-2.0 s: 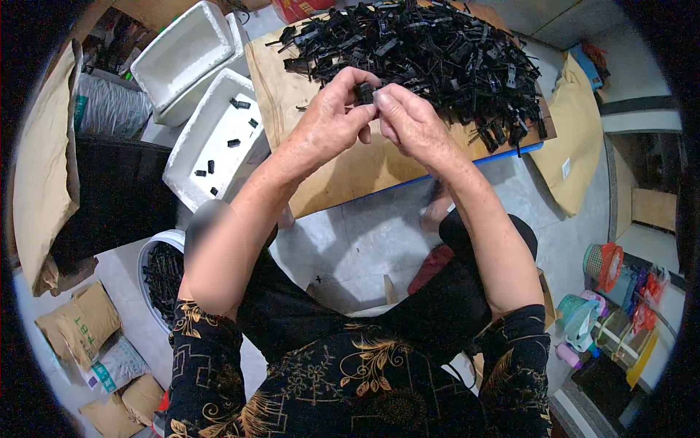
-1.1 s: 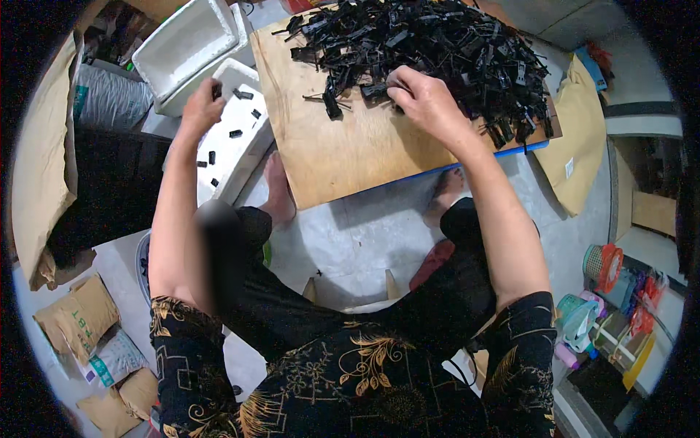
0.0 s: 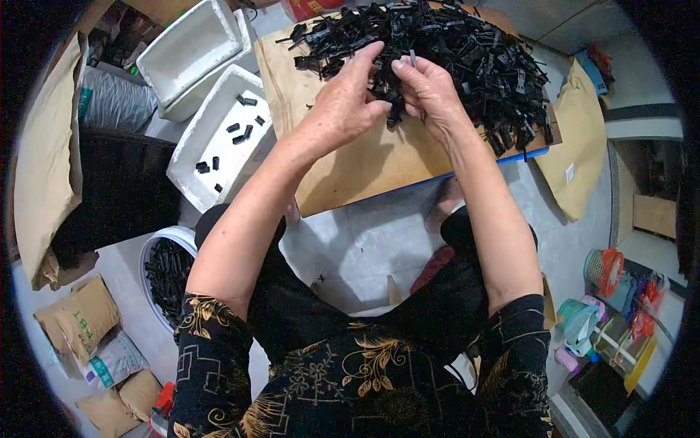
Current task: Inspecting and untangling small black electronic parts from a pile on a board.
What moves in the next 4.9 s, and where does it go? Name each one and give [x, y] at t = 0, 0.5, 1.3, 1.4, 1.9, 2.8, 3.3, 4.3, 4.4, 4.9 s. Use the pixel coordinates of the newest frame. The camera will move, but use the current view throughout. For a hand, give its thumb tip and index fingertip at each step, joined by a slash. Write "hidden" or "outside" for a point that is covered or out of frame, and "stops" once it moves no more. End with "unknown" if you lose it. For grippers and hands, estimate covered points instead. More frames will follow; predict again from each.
small metal blade: [412, 57] [412, 64] [394, 80] [394, 80] [403, 75] [422, 66] [415, 70] [388, 71] [389, 76] [392, 97]
black plastic part: [385, 74] [396, 75] [386, 76] [387, 76] [385, 84] [391, 74] [394, 86] [378, 74] [368, 60] [319, 80]
left hand: [384, 103]/[377, 48] [401, 99]/[394, 56] [403, 90]/[401, 67] [403, 90]/[402, 67] [389, 87]/[396, 72] [385, 76]/[399, 58] [406, 104]/[409, 73] [386, 85]/[380, 64] [385, 71]/[373, 55] [316, 43]/[324, 59]
right hand: [395, 62]/[397, 68] [398, 69]/[396, 77] [400, 79]/[388, 75] [399, 79]/[388, 76] [394, 80]/[384, 77] [411, 72]/[401, 72] [396, 80]/[399, 88] [393, 72]/[390, 88] [404, 67]/[398, 82] [411, 116]/[400, 102]

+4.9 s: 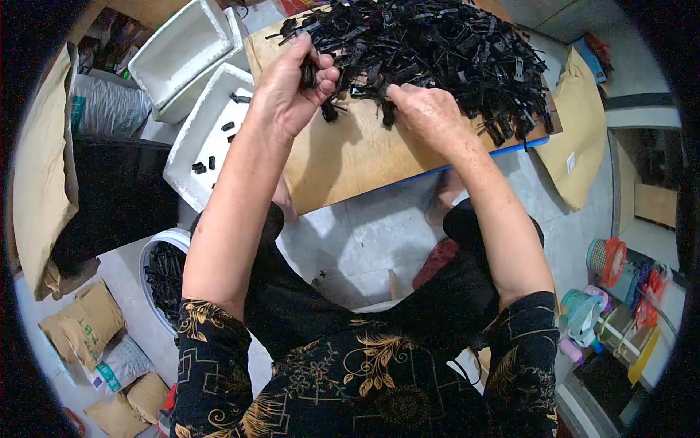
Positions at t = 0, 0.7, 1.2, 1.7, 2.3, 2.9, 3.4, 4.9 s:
small metal blade: [385, 89] [365, 82] [418, 41] [391, 68] [410, 60] [412, 61] [424, 51] [378, 65]
black plastic part: [308, 74] [314, 94] hidden hidden hidden hidden hidden hidden
black plastic part: [388, 113] [322, 91] hidden hidden hidden hidden hidden hidden
black plastic part: [358, 91] [358, 91] [386, 69] [356, 61] [372, 75] [378, 82] [385, 73] [370, 67]
left hand: [304, 37]/[312, 53] [324, 56]/[326, 54] [374, 91]/[361, 62] [353, 69]/[346, 45] [361, 74]/[363, 68] [368, 84]/[374, 81] [373, 72]/[359, 56] [368, 76]/[371, 59]
right hand: [405, 108]/[394, 93] [378, 109]/[375, 97] [400, 45]/[396, 52] [377, 77]/[384, 92] [390, 71]/[387, 79] [388, 69]/[389, 61] [402, 60]/[403, 67] [385, 67]/[372, 80]

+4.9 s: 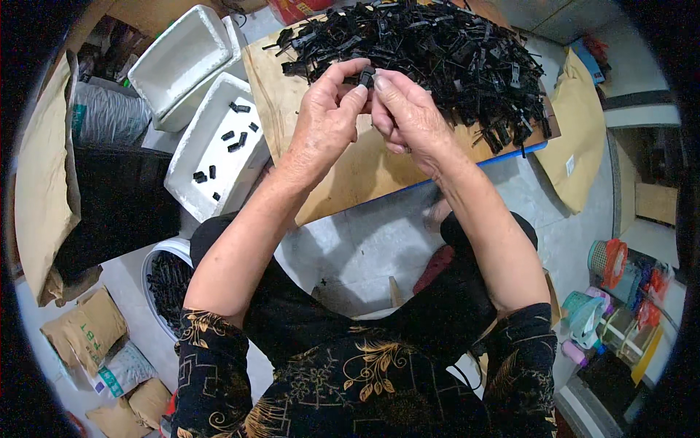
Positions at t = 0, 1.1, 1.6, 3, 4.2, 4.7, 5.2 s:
small metal blade: [374, 77] [369, 84] [406, 74] [354, 87] hidden [355, 101] [399, 64]
black plastic part: [366, 78] [364, 84] [387, 88] [344, 88] hidden hidden hidden
black plastic part: hidden hidden hidden hidden [332, 121] [333, 96] [372, 84]
left hand: [364, 88]/[367, 70] [365, 94]/[368, 70] [373, 86]/[396, 66] [350, 98]/[346, 75] [312, 118]/[318, 108] [318, 105]/[310, 100] [362, 84]/[350, 85]
right hand: [381, 79]/[368, 91] [374, 86]/[367, 92] [404, 84]/[391, 82] [356, 87]/[359, 109] [344, 119]/[351, 115] [340, 109]/[357, 98] [385, 72]/[385, 85]

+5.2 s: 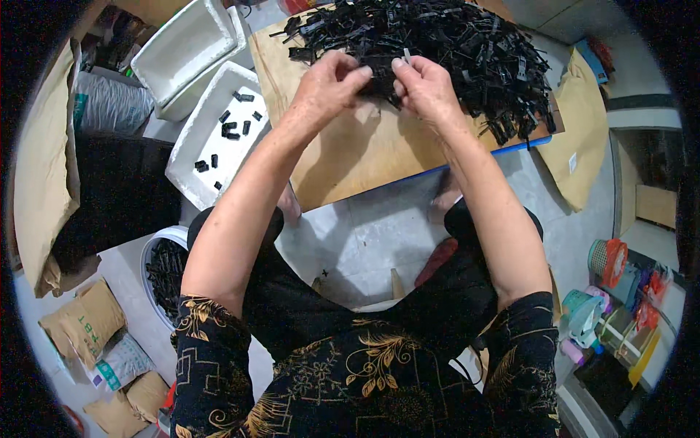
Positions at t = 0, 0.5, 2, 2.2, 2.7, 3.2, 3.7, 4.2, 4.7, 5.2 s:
small metal blade: [407, 54] [424, 69] [388, 79] [394, 81] [418, 63] [422, 65] [398, 65] [375, 66] [376, 49] [392, 75]
black plastic part: [380, 72] [402, 84] [379, 81] [387, 82] [368, 66] [395, 89] [384, 69] [372, 63] [370, 51] [308, 59]
left hand: [369, 72]/[358, 73] [391, 72]/[393, 80] [393, 95]/[386, 72] [391, 90]/[389, 70] [365, 56]/[373, 38] [402, 82]/[418, 67] [384, 77]/[392, 58] [372, 72]/[378, 55] [370, 61]/[377, 39] [301, 35]/[310, 38]
right hand: [393, 61]/[393, 74] [421, 81]/[416, 86] [391, 83]/[388, 93] [393, 81]/[389, 89] [404, 69]/[398, 76] [408, 75]/[395, 74] [403, 65]/[393, 82] [375, 67]/[367, 73] [378, 52]/[374, 62] [388, 106]/[403, 99]

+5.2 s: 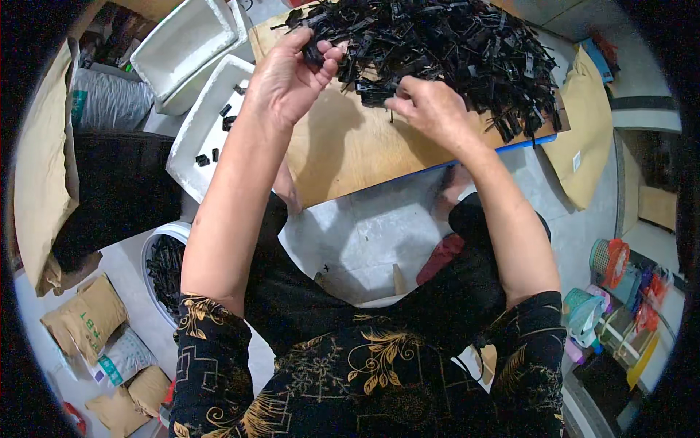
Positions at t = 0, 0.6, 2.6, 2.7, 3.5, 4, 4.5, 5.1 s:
small metal blade: [399, 70] [411, 93] [392, 74] [393, 73] [397, 63] [427, 45] [429, 48] [404, 57]
black plastic part: [313, 53] [322, 84] hidden hidden hidden [348, 100] [359, 120] hidden
black plastic part: hidden [406, 95] [381, 72] [382, 71] [382, 59] [374, 57] [402, 74] [392, 53]
left hand: [305, 28]/[315, 31] [327, 50]/[330, 43] [397, 85]/[388, 67] [399, 85]/[388, 64] [391, 67]/[387, 45] [369, 47]/[379, 30] [406, 75]/[418, 56] [393, 66]/[394, 44]
right hand: [394, 101]/[410, 95] [402, 99]/[408, 105] [396, 76]/[390, 84] [397, 76]/[391, 85] [399, 65]/[389, 66] [409, 51]/[402, 55] [411, 55]/[399, 55] [411, 58]/[394, 61]

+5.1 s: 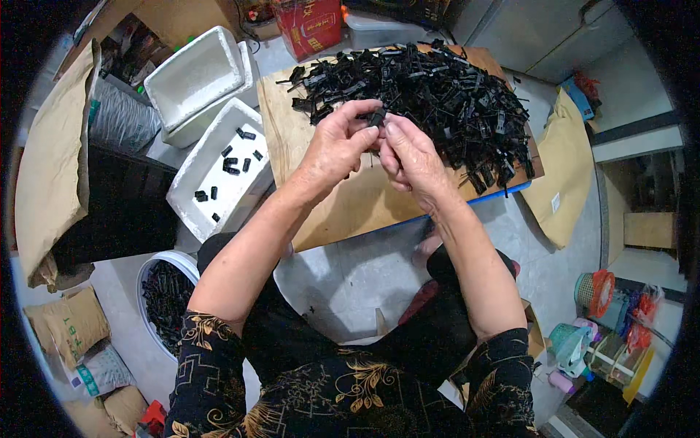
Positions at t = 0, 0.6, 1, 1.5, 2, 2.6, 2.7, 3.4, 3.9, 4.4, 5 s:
small metal blade: [386, 122] [372, 120] [345, 129] hidden hidden [407, 89] [400, 101] [404, 118] [385, 131] [369, 128] [397, 122]
black plastic part: [376, 117] [370, 115] [340, 129] hidden hidden hidden hidden hidden hidden hidden hidden
black plastic part: hidden hidden hidden hidden [377, 123] [369, 94] [360, 110] [388, 129] [374, 130] [362, 128] [369, 109]
left hand: [377, 130]/[379, 109] [367, 131]/[372, 108] [338, 135]/[343, 113] [234, 121]/[231, 104] [299, 130]/[300, 112] [364, 130]/[341, 87] [376, 134]/[355, 96] [400, 145]/[395, 120] [389, 144]/[382, 126] [369, 141]/[366, 121] [379, 117]/[378, 99]
right hand: [392, 123]/[378, 124] [374, 121]/[365, 117] [344, 129]/[335, 131] [389, 133]/[390, 123] [381, 128]/[379, 116] [400, 93]/[386, 98] [391, 106]/[378, 114] [402, 124]/[399, 135] [389, 133]/[385, 145] [371, 133]/[368, 138] [394, 127]/[385, 133]

